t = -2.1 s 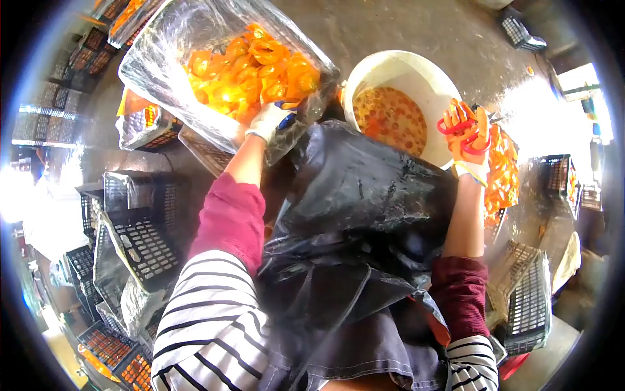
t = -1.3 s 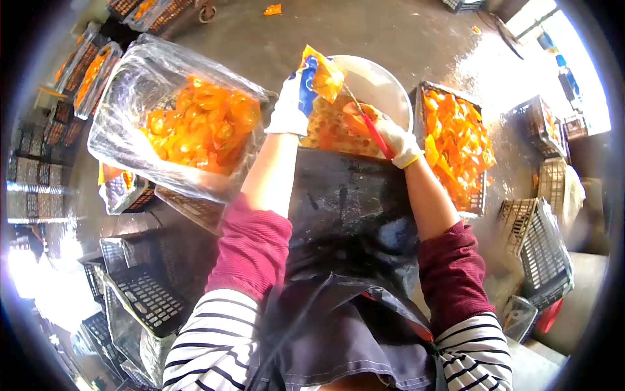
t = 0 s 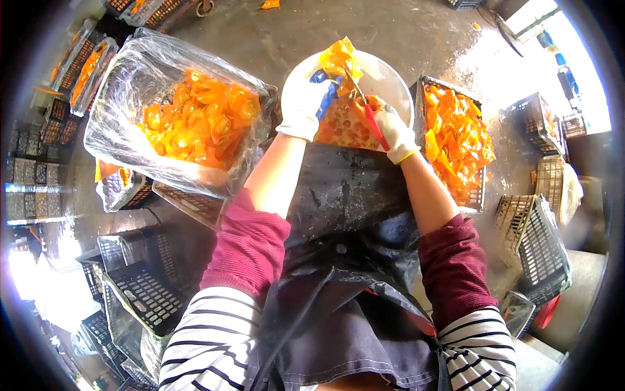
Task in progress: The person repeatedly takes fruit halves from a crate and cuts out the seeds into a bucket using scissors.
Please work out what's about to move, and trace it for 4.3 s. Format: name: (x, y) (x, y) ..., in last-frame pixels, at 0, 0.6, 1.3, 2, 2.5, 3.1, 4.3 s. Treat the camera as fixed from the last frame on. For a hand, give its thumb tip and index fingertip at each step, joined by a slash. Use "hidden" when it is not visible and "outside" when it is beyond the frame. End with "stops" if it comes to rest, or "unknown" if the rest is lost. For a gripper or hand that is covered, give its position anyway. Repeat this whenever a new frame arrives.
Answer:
red-handled scissors: (366, 106) (366, 109) (369, 110) (415, 98) (404, 99) (405, 106) (365, 112)
orange fruit piece: hidden hidden hidden hidden (241, 120) (248, 62) (335, 80)
left hand: (334, 79)/(331, 64) (334, 76)/(331, 64) (340, 71)/(339, 60) (249, 111)/(236, 97) (253, 121)/(244, 121) (260, 58)/(251, 54) (328, 55)/(334, 57)
right hand: (357, 110)/(355, 105) (352, 108)/(354, 102) (360, 110)/(358, 105) (431, 85)/(407, 76) (423, 87)/(404, 77) (405, 93)/(392, 87) (358, 117)/(356, 115)

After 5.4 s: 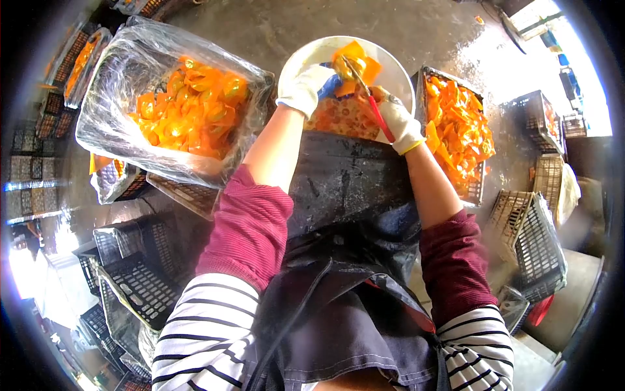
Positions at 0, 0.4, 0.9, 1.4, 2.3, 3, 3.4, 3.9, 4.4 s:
red-handled scissors: (371, 99) (369, 100) (378, 90) (370, 93) (411, 93) (410, 91) (406, 96) (401, 97) (382, 96)
orange fruit piece: (355, 66) (357, 75) (366, 63) (359, 65) (431, 54) hidden hidden hidden hidden
orange fruit piece: hidden hidden hidden hidden hidden hidden (233, 112) (217, 111) (310, 56)
left hand: (338, 79)/(336, 80) (335, 82)/(335, 81) (347, 53)/(349, 48) (347, 57)/(342, 54) (258, 66)/(263, 58) (229, 124)/(223, 106) (236, 120)/(237, 109) (221, 105)/(224, 94) (313, 37)/(318, 44)
right hand: (360, 101)/(362, 94) (362, 100)/(362, 95) (367, 89)/(360, 89) (359, 96)/(354, 93) (418, 75)/(401, 75) (427, 75)/(409, 66) (412, 86)/(394, 77) (408, 85)/(388, 77) (375, 92)/(365, 88)

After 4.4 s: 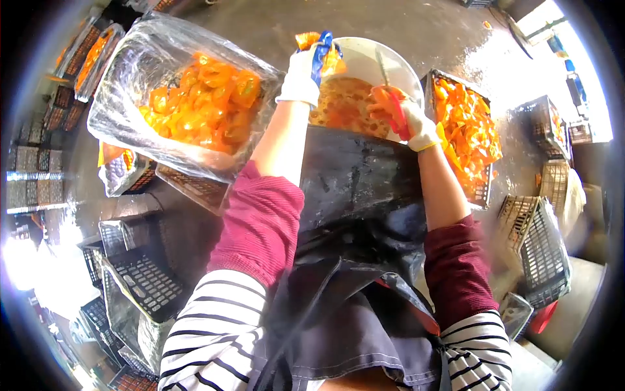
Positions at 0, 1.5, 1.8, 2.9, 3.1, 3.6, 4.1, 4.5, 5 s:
red-handled scissors: (392, 96) (378, 96) (375, 97) (378, 91) (377, 91) (443, 100) (422, 87) (418, 92) (379, 105)
orange fruit piece: (323, 55) (355, 61) (358, 67) (363, 59) (363, 61) (476, 94) hidden hidden hidden
orange fruit piece: hidden hidden hidden hidden hidden hidden (257, 88) (240, 90) (315, 54)
left hand: (327, 37)/(331, 44) (350, 83)/(349, 84) (345, 84)/(344, 87) (358, 54)/(354, 59) (356, 61)/(348, 60) (249, 72)/(249, 73) (265, 95)/(254, 84) (225, 73)/(236, 68) (304, 38)/(310, 34)
right hand: (385, 91)/(376, 87) (368, 97)/(367, 96) (365, 99)/(364, 95) (371, 96)/(359, 97) (371, 96)/(361, 95) (463, 92)/(440, 79) (440, 72)/(416, 67) (421, 78)/(405, 70) (368, 107)/(365, 98)

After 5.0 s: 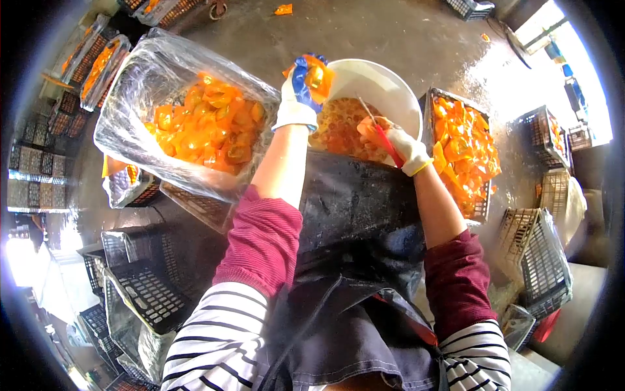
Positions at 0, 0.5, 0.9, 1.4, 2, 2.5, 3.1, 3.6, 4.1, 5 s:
red-handled scissors: (378, 128) (372, 122) (374, 120) (377, 123) (377, 119) (380, 121) (417, 120) (417, 105) (409, 99) (389, 87)
orange fruit piece: (315, 78) (342, 83) (346, 78) (355, 87) (354, 84) (357, 87) (424, 69) hidden hidden hidden
left hand: (305, 63)/(311, 58) (333, 61)/(342, 62) (349, 76)/(348, 74) (356, 91)/(350, 99) (351, 84)/(347, 74) (363, 98)/(357, 92) (288, 94)/(287, 88) (179, 119)/(164, 124) (223, 129)/(204, 127) (214, 115)/(201, 126)
right hand: (367, 130)/(365, 121) (362, 125)/(354, 122) (368, 119)/(364, 117) (366, 125)/(364, 118) (366, 119)/(364, 119) (385, 115)/(377, 108) (416, 102)/(406, 98) (439, 90)/(417, 81) (429, 83)/(411, 70) (394, 69)/(378, 69)

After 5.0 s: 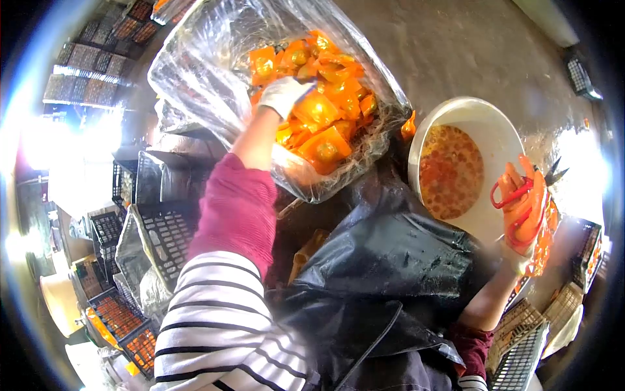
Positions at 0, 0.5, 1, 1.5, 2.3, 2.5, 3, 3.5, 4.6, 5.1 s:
red-handled scissors: (527, 191) (519, 198) (513, 191) (506, 204) (497, 203) (496, 207) (492, 209) (496, 204) (492, 208) (491, 199)
orange fruit piece: hidden hidden hidden hidden hidden hidden hidden (305, 113) (476, 130) (490, 155)
left hand: (316, 88)/(295, 91) (318, 72)/(309, 69) (307, 63)/(284, 54) (346, 102)/(333, 89) (337, 102)/(315, 75) (324, 106)/(307, 71) (330, 122)/(328, 108) (318, 115)/(317, 106) (462, 101)/(475, 99) (484, 123)/(496, 128)
right hand: (543, 182)/(526, 160) (523, 206)/(513, 176) (500, 200)/(506, 160) (523, 205)/(500, 174) (506, 194)/(498, 182) (503, 200)/(495, 189) (502, 200)/(494, 188) (507, 191)/(499, 183) (483, 205)/(483, 187) (482, 202)/(482, 185)

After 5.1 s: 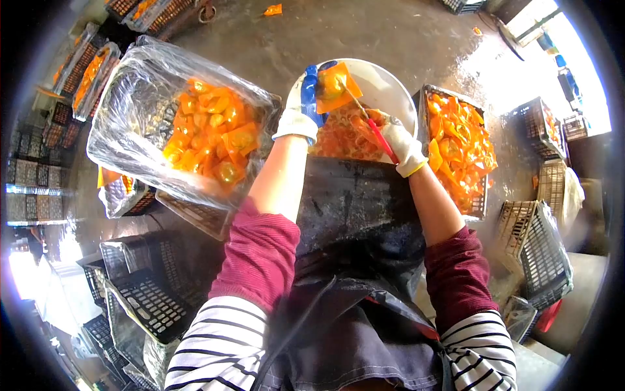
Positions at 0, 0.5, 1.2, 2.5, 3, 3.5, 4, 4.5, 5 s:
red-handled scissors: (369, 120) (367, 119) (370, 119) (430, 121) (418, 118) (405, 120) (366, 124) (363, 130) (370, 130)
orange fruit piece: hidden hidden hidden hidden (249, 136) (242, 99) (321, 80) (336, 68) hidden
left hand: (312, 67)/(330, 66) (324, 72)/(325, 71) (340, 96)/(343, 88) (263, 102)/(257, 89) (261, 146)/(249, 131) (229, 87)/(238, 81) (302, 64)/(315, 62) (332, 52)/(345, 53) (277, 86)/(284, 77)
right hand: (361, 127)/(356, 116) (361, 125)/(355, 115) (361, 121)/(363, 117) (457, 113)/(437, 103) (429, 97)/(409, 96) (402, 101)/(385, 99) (362, 130)/(353, 121) (359, 134)/(364, 134) (368, 126)/(368, 130)

